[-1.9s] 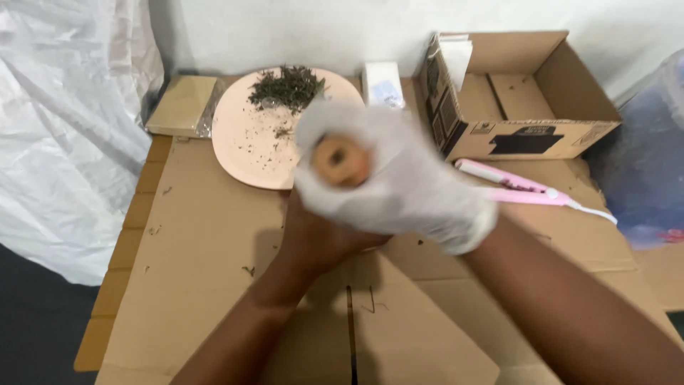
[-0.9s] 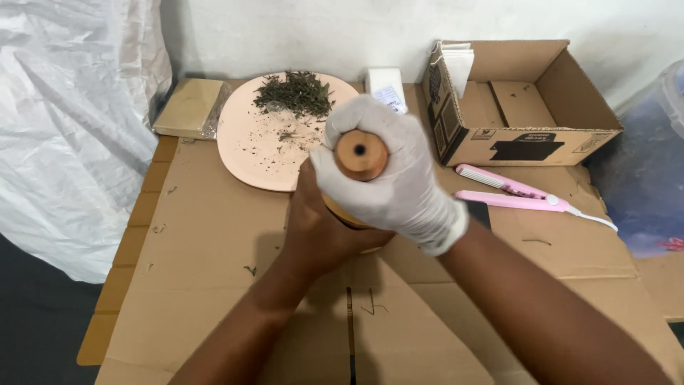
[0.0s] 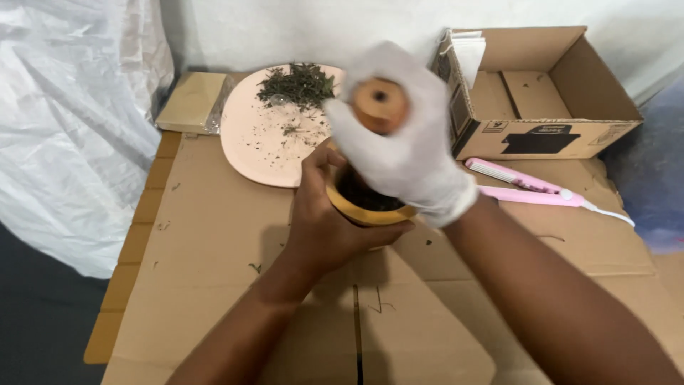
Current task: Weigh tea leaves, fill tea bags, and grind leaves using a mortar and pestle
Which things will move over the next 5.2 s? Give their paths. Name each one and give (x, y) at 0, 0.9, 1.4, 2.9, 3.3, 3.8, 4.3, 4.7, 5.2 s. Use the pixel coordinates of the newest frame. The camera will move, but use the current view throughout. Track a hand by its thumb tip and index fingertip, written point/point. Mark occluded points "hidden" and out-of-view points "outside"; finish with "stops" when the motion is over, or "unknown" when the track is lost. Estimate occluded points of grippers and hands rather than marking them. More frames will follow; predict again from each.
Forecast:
wooden pestle: (378, 115) (428, 148) (426, 144) (392, 132) (406, 155) (354, 123) (353, 114) (424, 152) (350, 118)
yellow wooden mortar: (374, 188) (384, 178) (381, 179) (374, 182) (373, 182) (377, 189) (374, 187) (375, 177) (373, 189)
left hand: (406, 226)/(338, 154) (402, 229)/(335, 143) (405, 229)/(341, 144) (403, 227)/(342, 142) (405, 229)/(338, 143) (402, 226)/(338, 141) (403, 226)/(330, 144) (401, 228)/(337, 140) (401, 225)/(339, 143)
right hand: (343, 96)/(353, 101) (398, 106)/(411, 101) (393, 99)/(414, 99) (385, 68)/(394, 64) (389, 103)/(393, 104) (306, 124)/(317, 126) (313, 116)/(319, 117) (387, 125)/(392, 132) (306, 119)/(321, 125)

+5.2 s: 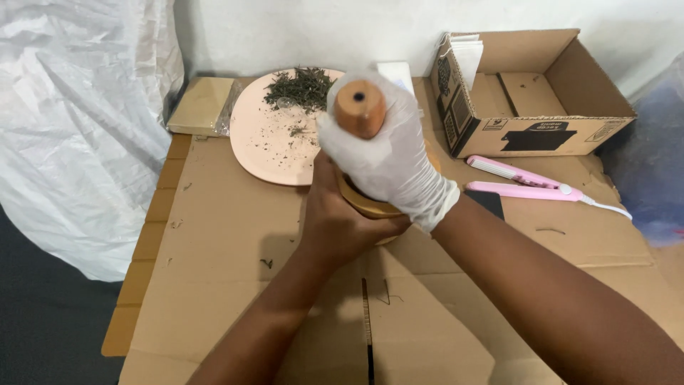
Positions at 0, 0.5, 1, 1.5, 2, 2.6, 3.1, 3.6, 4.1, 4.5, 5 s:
wooden pestle: (361, 115) (415, 130) (394, 134) (397, 125) (403, 128) (385, 119) (423, 138) (376, 119) (402, 119) (416, 137) (494, 219)
yellow wooden mortar: (382, 184) (383, 174) (382, 180) (381, 174) (381, 174) (378, 176) (382, 174) (380, 178) (382, 175) (378, 177) (401, 196)
left hand: (409, 217)/(348, 142) (413, 220)/(347, 138) (412, 219)/(353, 143) (411, 218)/(344, 138) (409, 219)/(347, 139) (410, 218)/(347, 137) (409, 220)/(343, 138) (410, 219)/(342, 139) (409, 220)/(347, 139) (404, 225)/(347, 141) (416, 234)/(370, 178)
right hand: (320, 117)/(335, 122) (395, 94)/(400, 106) (348, 115)/(360, 123) (382, 69)/(388, 83) (379, 91)/(387, 88) (350, 85)/(361, 91) (395, 97)/(400, 111) (337, 84)/(347, 98) (374, 82)/(381, 88) (388, 100)/(399, 111) (479, 250)/(491, 219)

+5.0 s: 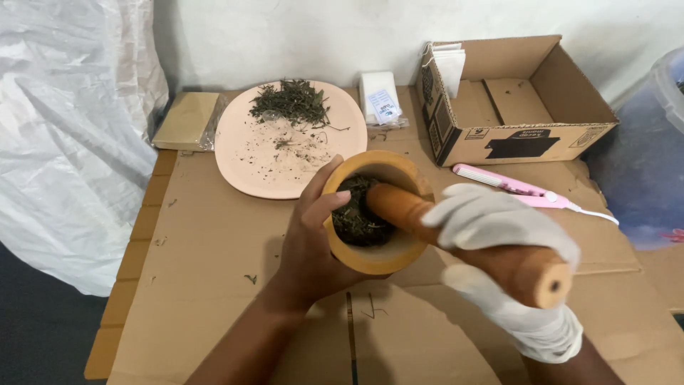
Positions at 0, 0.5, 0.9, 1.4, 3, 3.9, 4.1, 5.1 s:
wooden pestle: (462, 242) (440, 205) (411, 209) (383, 183) (396, 170) (470, 166) (407, 201) (449, 164)
yellow wooden mortar: (377, 213) (368, 204) (365, 199) (352, 193) (349, 193) (359, 195) (355, 195) (364, 196)
left hand: (395, 250)/(343, 197) (395, 244)/(328, 184) (395, 241)/(331, 179) (391, 233)/(317, 176) (390, 226)/(314, 174) (392, 235)/(317, 177) (396, 234)/(321, 179) (396, 237)/(326, 182)
right hand: (447, 274)/(458, 242) (407, 194)/(433, 200) (370, 198)/(391, 202) (355, 168)/(368, 177) (376, 143)/(396, 156) (440, 154)/(466, 167) (367, 200)/(394, 204) (402, 152)/(425, 161)

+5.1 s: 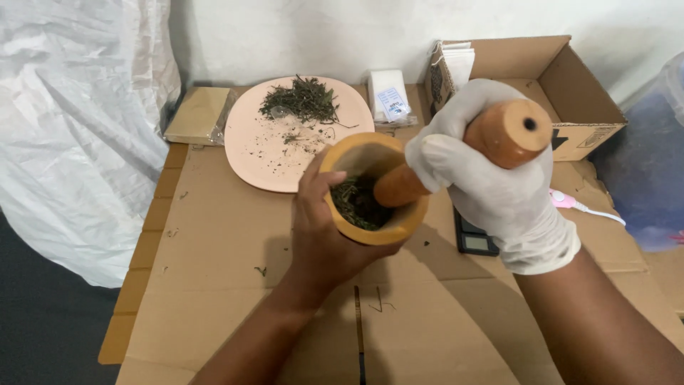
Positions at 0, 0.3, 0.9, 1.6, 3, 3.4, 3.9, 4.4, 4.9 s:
wooden pestle: (462, 156) (399, 153) (386, 162) (403, 155) (383, 147) (377, 167) (401, 163) (404, 152) (394, 156)
yellow wooden mortar: (374, 189) (366, 184) (362, 186) (366, 183) (369, 184) (360, 192) (365, 185) stops
left hand: (405, 230)/(338, 175) (402, 220)/(321, 165) (398, 219)/(319, 161) (403, 220)/(322, 153) (404, 225)/(325, 159) (398, 223)/(318, 156) stops
right hand: (416, 144)/(439, 153) (349, 139)/(367, 151) (340, 157)/(353, 165) (358, 130)/(374, 145) (346, 117)/(363, 141) (328, 163)/(341, 167) (357, 144)/(370, 152) (364, 122)/(380, 139) (352, 131)/(364, 145)

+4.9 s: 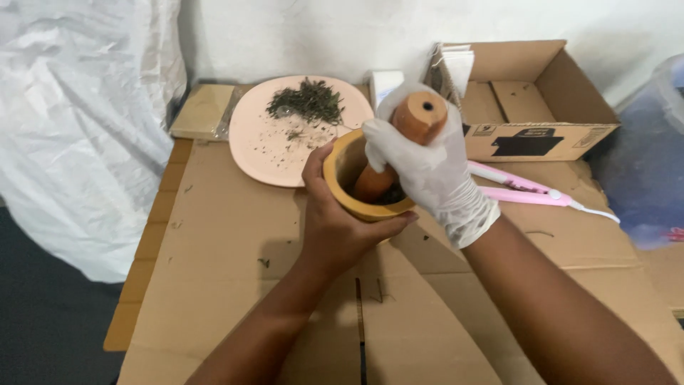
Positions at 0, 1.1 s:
wooden pestle: (399, 148) (465, 124)
right hand: (359, 124)/(370, 137) (451, 93)/(464, 118)

